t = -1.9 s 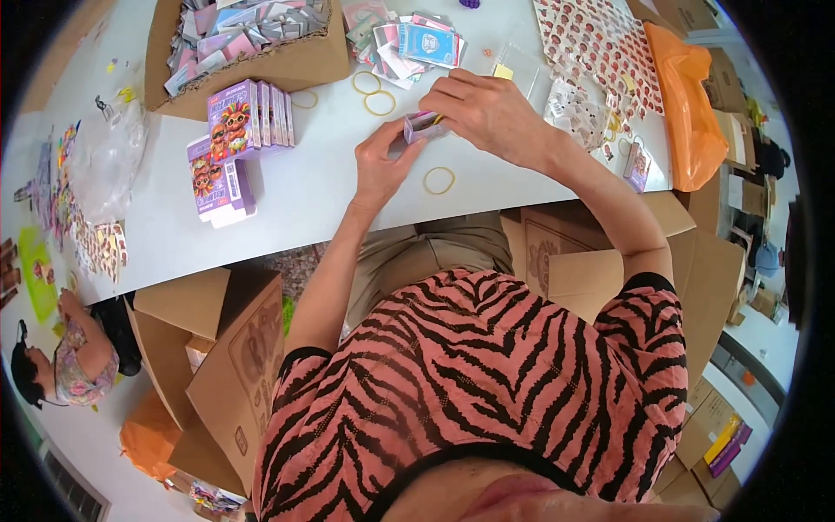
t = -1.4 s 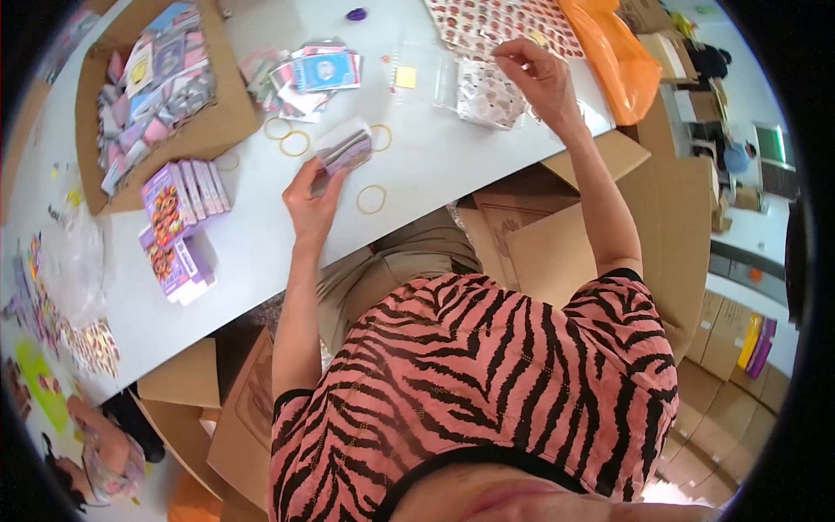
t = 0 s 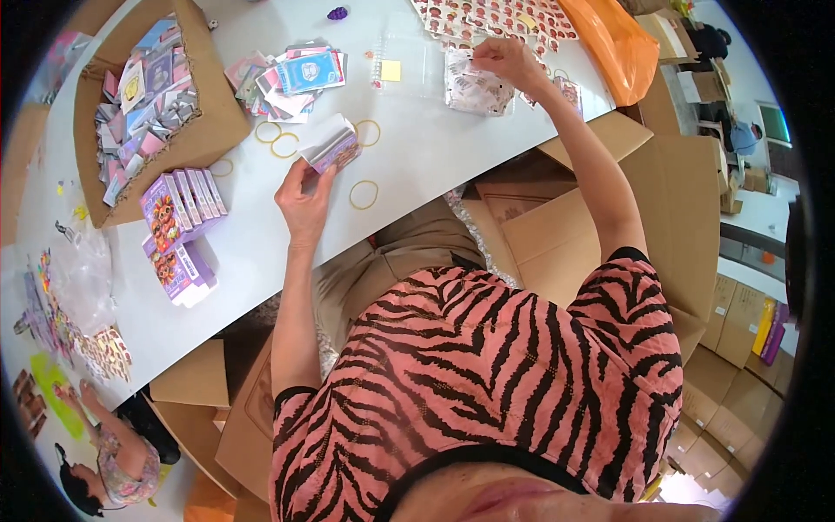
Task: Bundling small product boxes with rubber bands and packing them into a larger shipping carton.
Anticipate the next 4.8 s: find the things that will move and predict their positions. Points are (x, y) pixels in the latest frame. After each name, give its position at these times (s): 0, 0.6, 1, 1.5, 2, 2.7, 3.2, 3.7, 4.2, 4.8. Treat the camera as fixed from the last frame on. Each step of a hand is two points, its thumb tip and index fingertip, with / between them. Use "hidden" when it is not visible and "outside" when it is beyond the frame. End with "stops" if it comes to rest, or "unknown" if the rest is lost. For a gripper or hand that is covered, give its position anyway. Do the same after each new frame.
purple product box: (331, 147) (343, 150) (340, 151) (342, 144) (341, 144) (344, 148) (346, 146) (355, 158) (342, 163) (382, 197)
clear packet with yellow square: (391, 70) (391, 70) (391, 70) (391, 70) (396, 68) (351, 111) (354, 134) hidden hidden hidden
small clear sticker packet: (475, 63) (346, 131) (334, 148) hidden hidden hidden hidden hidden hidden hidden
left hand: (329, 168)/(315, 155) (337, 166)/(321, 151) (338, 167)/(322, 152) (337, 168)/(322, 151) (338, 167)/(321, 151) (339, 167)/(322, 150) (342, 166)/(325, 150) (338, 174)/(333, 155) (339, 184)/(326, 173) (347, 215)/(344, 187)
right hand: (474, 61)/(475, 59) (354, 121)/(354, 117) (342, 134)/(343, 129) (384, 55)/(398, 57) (403, 68)/(396, 56) (353, 124)/(334, 111) (371, 111)/(355, 96) (463, 90)/(457, 80) (438, 120)/(427, 108) (411, 185)/(379, 152)

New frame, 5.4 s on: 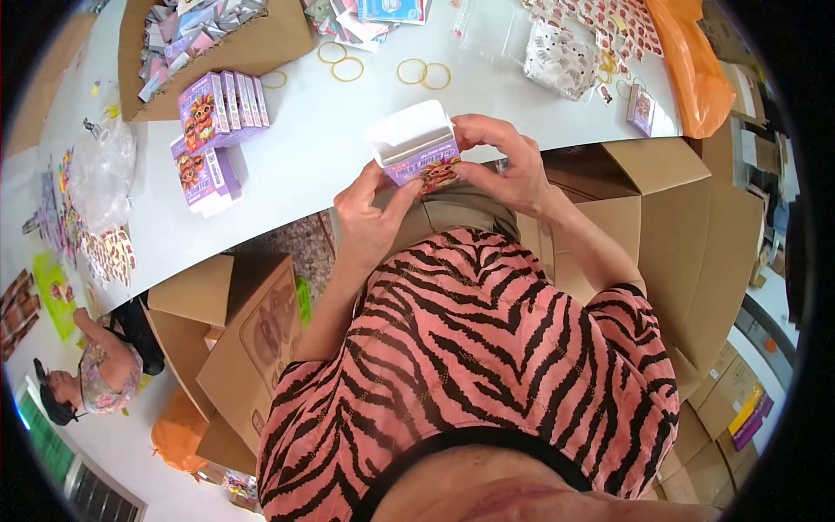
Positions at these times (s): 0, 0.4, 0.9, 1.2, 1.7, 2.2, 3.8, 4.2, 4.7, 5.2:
purple product box: (420, 157) (425, 170) (436, 217) (436, 220) (437, 224) (436, 224) (432, 181) (313, 137) (204, 101) (208, 106)
left hand: (413, 182)/(397, 153) (421, 196)/(398, 155) (421, 222)/(412, 193) (418, 213)/(411, 190) (418, 216)/(418, 199) (417, 198)/(419, 192) (420, 204)/(412, 178) (340, 164)/(269, 127) (223, 102)/(181, 98) (201, 103)/(186, 106)
right hand: (455, 170)/(454, 126) (456, 179)/(448, 132) (459, 208)/(450, 185) (457, 202)/(449, 181) (456, 208)/(444, 196) (450, 194)/(444, 192) (450, 174)/(446, 156) (393, 138)/(383, 116) (338, 126)/(330, 119) (271, 102)/(277, 93)

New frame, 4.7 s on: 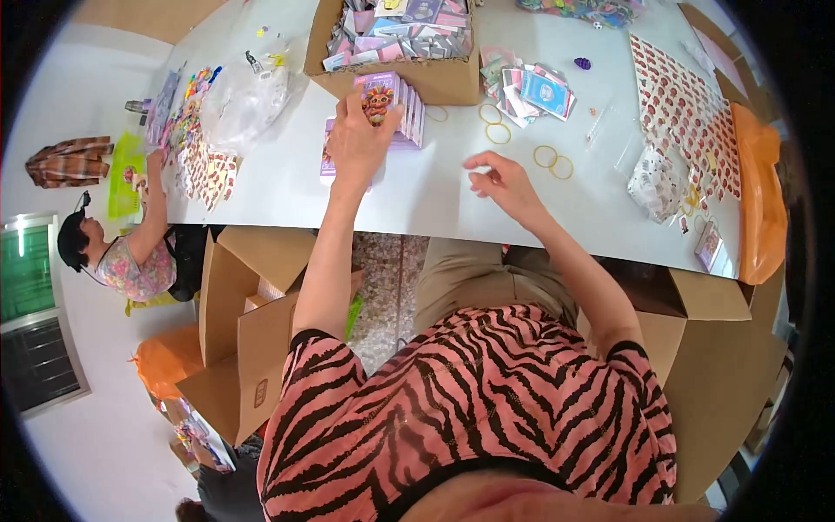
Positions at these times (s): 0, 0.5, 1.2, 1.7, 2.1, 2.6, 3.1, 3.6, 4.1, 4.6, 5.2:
purple product box: (376, 100) (373, 107) (376, 142) (444, 167) (464, 181) (564, 214) (729, 338) (727, 344) (716, 326) (708, 331) (713, 346)
purple product box: (401, 107) (401, 107) (404, 134) (487, 167) (536, 204) (638, 272) (733, 372) (727, 382) (733, 391) (721, 388) (722, 394)
purple product box: (407, 112) (407, 112) (413, 134) (493, 164) (527, 181) (628, 235) (738, 367) (730, 380) (726, 373) (714, 374) (716, 390)
purple product box: (412, 116) (412, 116) (423, 134) (504, 161) (535, 171) (632, 224) (680, 284) (708, 332) (723, 369) (712, 373) (700, 367)
purple product box: (417, 119) (417, 119) (430, 131) (513, 160) (534, 163) (629, 201) (675, 262) (701, 311) (716, 348) (707, 359) (686, 385)
purple product box: (421, 123) (421, 123) (438, 129) (522, 162) (545, 162) (644, 205) (687, 271) (710, 325) (723, 367) (713, 380) (686, 399)
left hand: (393, 110)/(357, 87) (372, 101)/(352, 97) (376, 138)/(402, 132) (439, 163)/(469, 155) (444, 176)/(452, 149) (527, 181)/(542, 151) (733, 318)/(728, 306) (730, 311)/(725, 303) (728, 321)/(718, 303) (720, 325)/(714, 330) (721, 345)/(719, 339)
right hand: (472, 177)/(467, 168) (423, 132)/(427, 127) (431, 147)/(444, 129) (494, 181)/(516, 151) (516, 199)/(536, 150) (622, 289)/(664, 205) (723, 394)/(742, 328) (724, 416)/(742, 358) (715, 374)/(730, 349) (702, 375)/(718, 364) (690, 401)/(701, 391)

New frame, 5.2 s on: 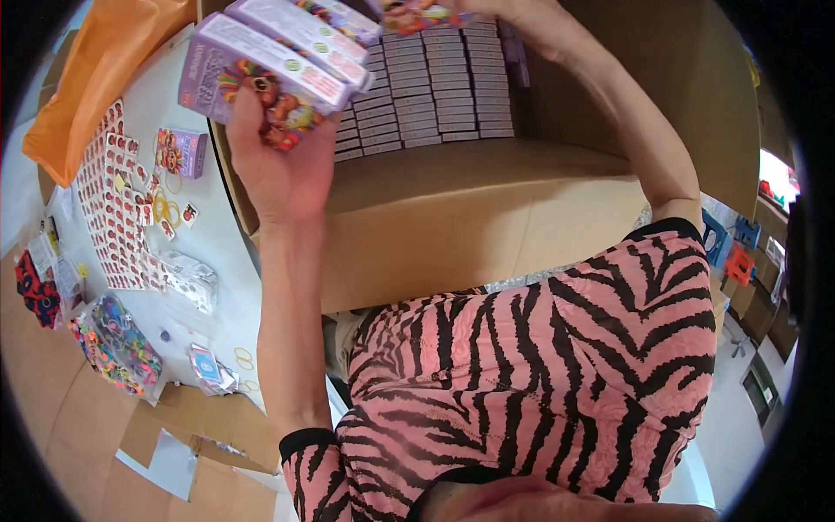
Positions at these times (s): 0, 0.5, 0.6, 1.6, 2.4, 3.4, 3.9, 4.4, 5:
purple product box: (264, 85) (264, 219) (256, 240) (261, 264) (266, 243) (265, 253) (267, 253) (269, 256) (291, 219)
purple product box: (300, 42) (295, 184) (290, 203) (304, 222) (308, 205) (311, 214) (314, 214) (318, 212) (339, 187)
purple product box: (333, 21) (310, 147) (304, 156) (329, 166) (338, 157) (346, 160) (353, 160) (360, 159) (352, 147)
purple product box: (321, 88) (329, 112) (328, 116) (373, 119) (375, 122) (391, 127) (401, 129) (410, 127) (373, 113)
purple product box: (415, 13) (501, 74) (499, 64) (492, 57) (514, 72) (515, 68) (562, 117) (554, 109) (527, 132)
purple product box: (437, 16) (511, 79) (510, 70) (504, 64) (546, 80) hidden hidden hidden hidden
left hand: (234, 100)/(257, 54) (232, 235)/(257, 169) (222, 259)/(249, 186) (234, 252)/(264, 196) (240, 251)/(266, 195) (231, 255)/(265, 197) (227, 253)/(267, 193) (232, 243)/(266, 195) (246, 265)/(290, 170)
right hand: (438, 9)/outside (506, 78)/(501, 65) (505, 67)/(504, 60) (505, 76)/(498, 45) (552, 90)/(547, 84) (521, 73)/(513, 53) (562, 119)/(551, 100) (558, 122)/(552, 104) (450, 55)/(441, 56)

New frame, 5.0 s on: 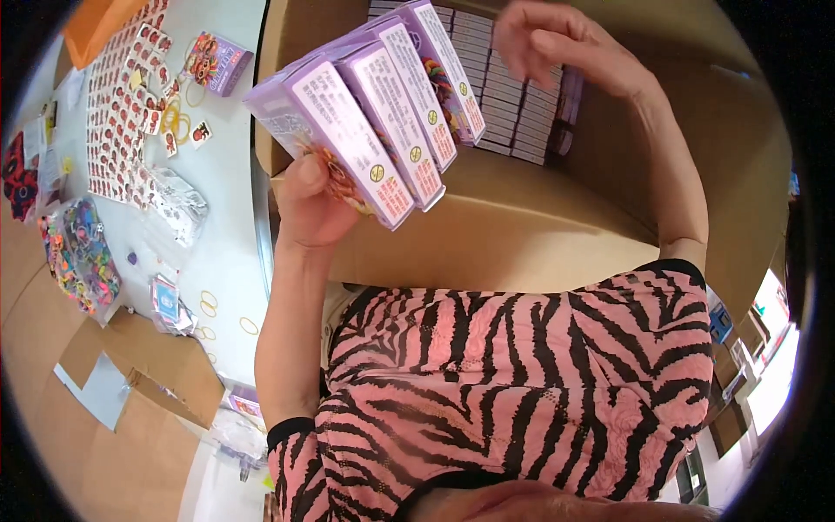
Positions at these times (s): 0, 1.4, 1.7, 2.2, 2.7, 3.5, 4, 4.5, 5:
purple product box: (333, 141) (436, 124) (443, 131) (456, 135) (432, 123) (373, 84) (391, 81) (400, 97) (416, 103)
purple product box: (391, 125) (464, 56) (473, 61) (484, 64) (441, 59) (440, 56) (459, 71) (479, 88) (500, 92)
purple product box: (417, 94) (434, 37) (435, 36) (430, 46) (417, 51) (509, 26) (553, 119) (569, 158) (574, 160)
purple product box: (447, 72) (569, 143) (566, 141) (562, 161) hidden hidden hidden hidden hidden
left hand: (271, 171)/(346, 97) (456, 158)/(400, 69) (459, 166)/(403, 71) (471, 169)/(413, 71) (453, 165)/(413, 91) (379, 89)/(389, 61) (411, 94)/(384, 63) (424, 110)/(392, 72) (440, 115)/(407, 75)
right hand: (520, 54)/(506, 54) (569, 139)/(565, 132) (558, 139)/(557, 123) (543, 152)/(542, 141) (559, 139)/(556, 146) (453, 47)/(425, 15) (548, 108)/(549, 104) (562, 151)/(564, 154) (572, 157)/(576, 151)

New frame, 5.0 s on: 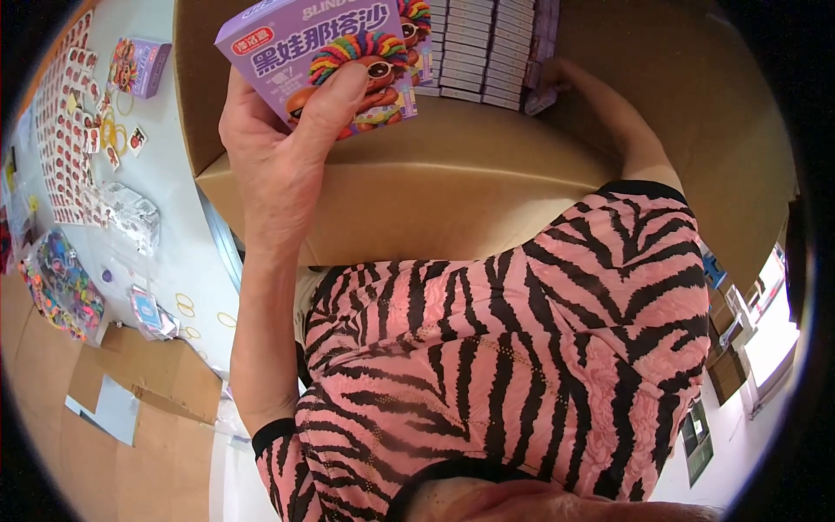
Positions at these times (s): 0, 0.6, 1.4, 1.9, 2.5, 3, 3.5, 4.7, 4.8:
purple product box: (320, 65) (317, 69) (325, 75) (325, 75) (331, 76) (333, 72) (297, 62) (310, 61) (309, 65)
purple product box: (417, 33) (408, 34) (423, 47) (419, 46) (423, 46) (423, 35) (406, 13) (555, 108) (548, 104)
purple product box: (540, 99) (535, 100) (526, 100) (523, 100) (524, 102) (521, 101) (484, 92) hidden hidden
left hand: (345, 72)/(308, 36) (329, 77)/(307, 43) (325, 78)/(302, 48) (318, 78)/(296, 48) (321, 78)/(295, 49) (331, 80)/(305, 49) (313, 60)/(297, 28) (310, 65)/(294, 38) (308, 73)/(295, 35)
right hand: (539, 96)/(543, 90) (528, 95)/(531, 97) (519, 95)/(527, 92) (499, 91)/(502, 87) (506, 104)/(500, 101) (500, 101)/(488, 102) (439, 12)/(420, 15) (562, 107)/(550, 104) (558, 106)/(545, 103)

